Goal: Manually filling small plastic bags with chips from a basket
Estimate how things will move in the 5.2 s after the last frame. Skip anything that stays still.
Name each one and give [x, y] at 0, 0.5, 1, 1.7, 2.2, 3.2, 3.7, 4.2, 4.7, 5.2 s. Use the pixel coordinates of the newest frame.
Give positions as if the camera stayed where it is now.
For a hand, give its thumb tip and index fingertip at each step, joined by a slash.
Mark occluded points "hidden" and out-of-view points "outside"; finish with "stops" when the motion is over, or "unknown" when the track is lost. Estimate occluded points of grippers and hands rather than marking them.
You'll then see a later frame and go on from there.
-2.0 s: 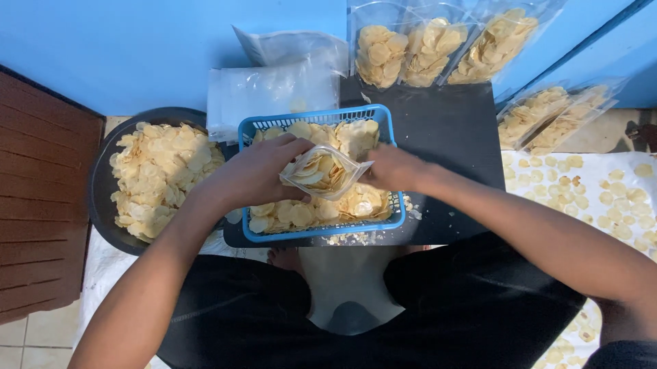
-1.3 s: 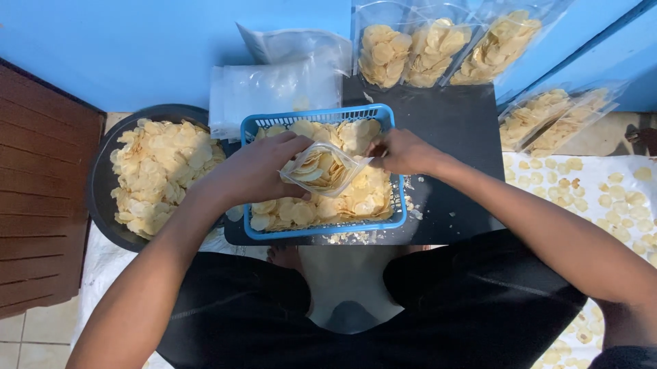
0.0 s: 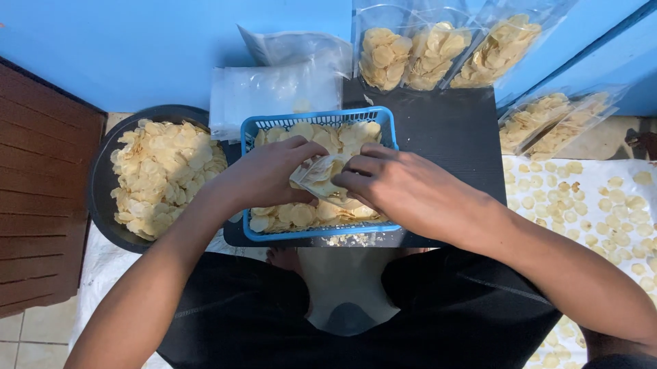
clear plastic bag full of chips: [321, 176] [321, 176] [321, 178] [321, 179] [319, 179] [331, 164] [353, 130] [472, 80] [443, 103] [431, 108]
left hand: [314, 206]/[326, 158] [316, 206]/[326, 160] [314, 206]/[326, 162] [325, 209]/[329, 154] [322, 207]/[327, 158] [319, 189]/[319, 151] [340, 167]/[339, 127] [322, 111]/[310, 85] [304, 117]/[294, 95] [303, 121]/[297, 104]
right hand: [358, 198]/[337, 182] [356, 199]/[346, 196] [358, 207]/[324, 195] [353, 178]/[347, 180] [348, 189]/[338, 198] [346, 194]/[349, 161] [359, 129]/[365, 108] [520, 61]/[524, 64] [492, 85]/[496, 103] [470, 105]/[475, 105]

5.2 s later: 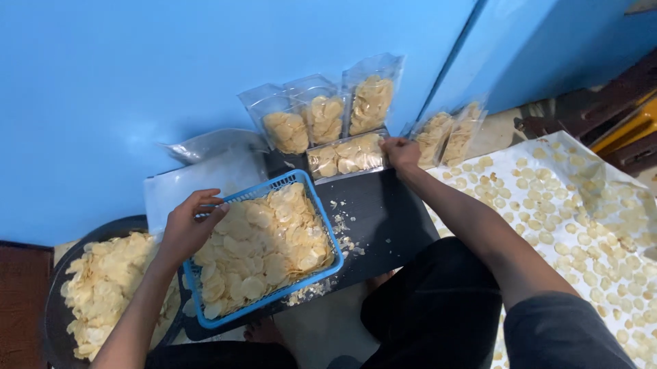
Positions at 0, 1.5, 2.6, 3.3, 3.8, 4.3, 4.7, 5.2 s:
clear plastic bag full of chips: [347, 157] [338, 170] stops
clear plastic pouch: hidden [208, 177] [217, 196] [210, 195] [216, 174] [207, 175] [250, 197] [279, 201]
left hand: [227, 207]/[219, 192] [218, 208]/[175, 172] [249, 232]/[212, 179] [277, 236]/[218, 182] [215, 205]/[210, 217] [251, 223]/[249, 230] [287, 250]/[282, 256] [307, 260]/[303, 262]
right hand: [381, 144]/[386, 142] [238, 164]/[237, 165] [228, 215]/[259, 225] [229, 216]/[217, 172] [231, 222]/[218, 204] [236, 186]/[217, 170] [224, 184]/[208, 175] [234, 194]/[221, 170]

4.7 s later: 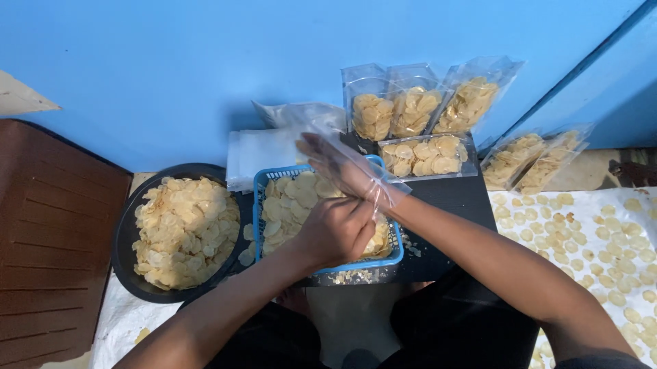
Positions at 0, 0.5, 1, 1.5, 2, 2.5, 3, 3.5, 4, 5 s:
clear plastic pouch: [344, 161] [366, 172] [265, 152] [226, 190] [246, 210] [307, 192] [298, 187] [326, 218] [291, 203] [276, 186]
left hand: [372, 216]/[364, 222] [387, 231]/[380, 234] [302, 215]/[293, 229] [170, 207]/[195, 188] [169, 187]/[197, 179] [239, 142]/[256, 157] [240, 154]/[248, 153] [326, 283]/[344, 187] [304, 232]/[299, 164] [299, 212]/[261, 146]
right hand: [321, 144]/[304, 135] [322, 157]/[315, 133] [201, 130]/[200, 110] [171, 171]/[160, 190] [213, 172]/[197, 181] [281, 176]/[267, 178] [272, 185]/[256, 174] [312, 245]/[306, 225] [315, 223]/[313, 230] [309, 166]/[315, 155]

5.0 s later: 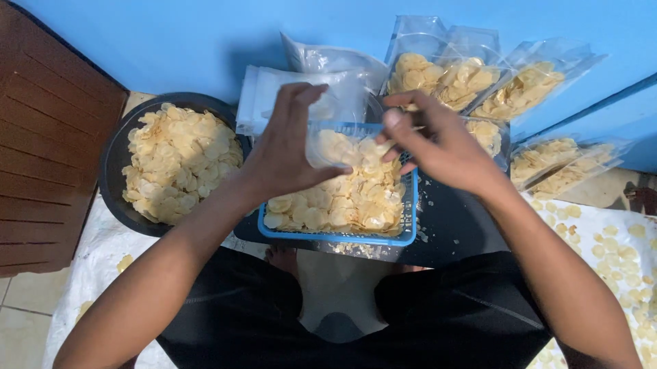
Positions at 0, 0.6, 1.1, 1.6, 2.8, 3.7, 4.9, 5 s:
clear plastic pouch: [334, 133] [329, 137] [513, 133] [512, 132] [377, 165] [369, 168] [338, 159] [338, 159]
left hand: [349, 168]/[328, 82] [329, 179]/[309, 97] [496, 184]/[514, 85] [503, 184]/[511, 76] [382, 209]/[365, 112] [372, 209]/[379, 125] [344, 191]/[337, 116] [345, 192]/[338, 116]
right hand: [389, 117]/[385, 107] [404, 89]/[349, 105] [474, 177]/[478, 179] [485, 173]/[492, 169] [398, 167]/[397, 142] [365, 196]/[374, 188] [382, 175]/[375, 171] [386, 168]/[384, 162]

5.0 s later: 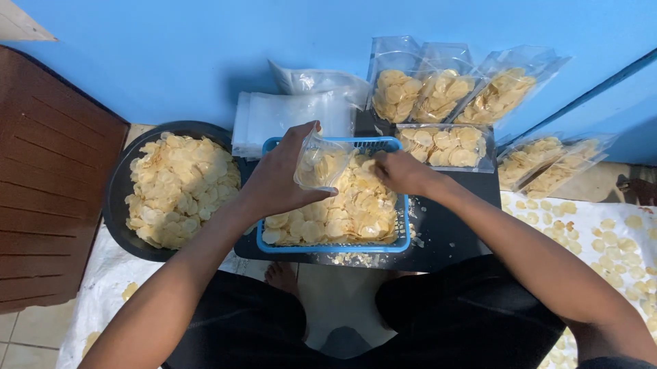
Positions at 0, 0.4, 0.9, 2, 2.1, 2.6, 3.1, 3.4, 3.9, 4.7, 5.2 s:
clear plastic pouch: [323, 163] [335, 168] stops
small stack of round chips: [370, 167] [386, 134] [344, 171] hidden hidden hidden hidden hidden hidden hidden hidden
pinch of pale yellow chips: hidden hidden hidden hidden hidden hidden [366, 168] [377, 159] [344, 166] hidden hidden
left hand: [332, 193]/[320, 123] [341, 200]/[329, 130] [346, 197]/[330, 131] [342, 202]/[331, 131] stops
right hand: [375, 172]/[373, 167] [387, 128]/[380, 134] [369, 147]/[344, 144] [373, 168]/[370, 163] [378, 173]/[372, 168] [369, 179]/[365, 168] [365, 185]/[369, 186] [371, 164]/[364, 160] [353, 159]/[351, 141] [372, 177]/[374, 176] [377, 164]/[375, 166]

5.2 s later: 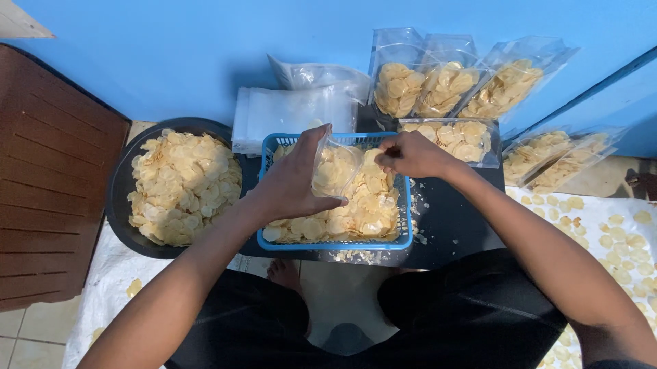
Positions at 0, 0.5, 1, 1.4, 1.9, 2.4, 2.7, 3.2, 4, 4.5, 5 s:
clear plastic pouch: [336, 167] [338, 167] [329, 149] [308, 136] [326, 159] [331, 162] [335, 167] [334, 160] [322, 151] stops
pinch of pale yellow chips: [382, 159] [378, 127] [326, 164] hidden hidden hidden hidden hidden hidden hidden hidden
pinch of pale yellow chips: hidden hidden hidden hidden [366, 164] [371, 156] [372, 132] [331, 168] hidden hidden hidden
left hand: [343, 200]/[331, 127] [345, 200]/[332, 126] [345, 187]/[319, 115] [331, 165]/[297, 105] [339, 191]/[318, 121] [340, 194]/[321, 123] [344, 199]/[327, 126] [348, 194]/[324, 119] [338, 182]/[312, 116] stops
right hand: [379, 159]/[377, 162] [391, 124]/[383, 131] [386, 113]/[376, 126] [382, 156]/[380, 160] [376, 183]/[377, 177] [377, 155]/[375, 152] [382, 123]/[374, 114] [389, 110]/[380, 95] [375, 190]/[376, 189] [369, 197]/[360, 189] [375, 203]/[372, 193]

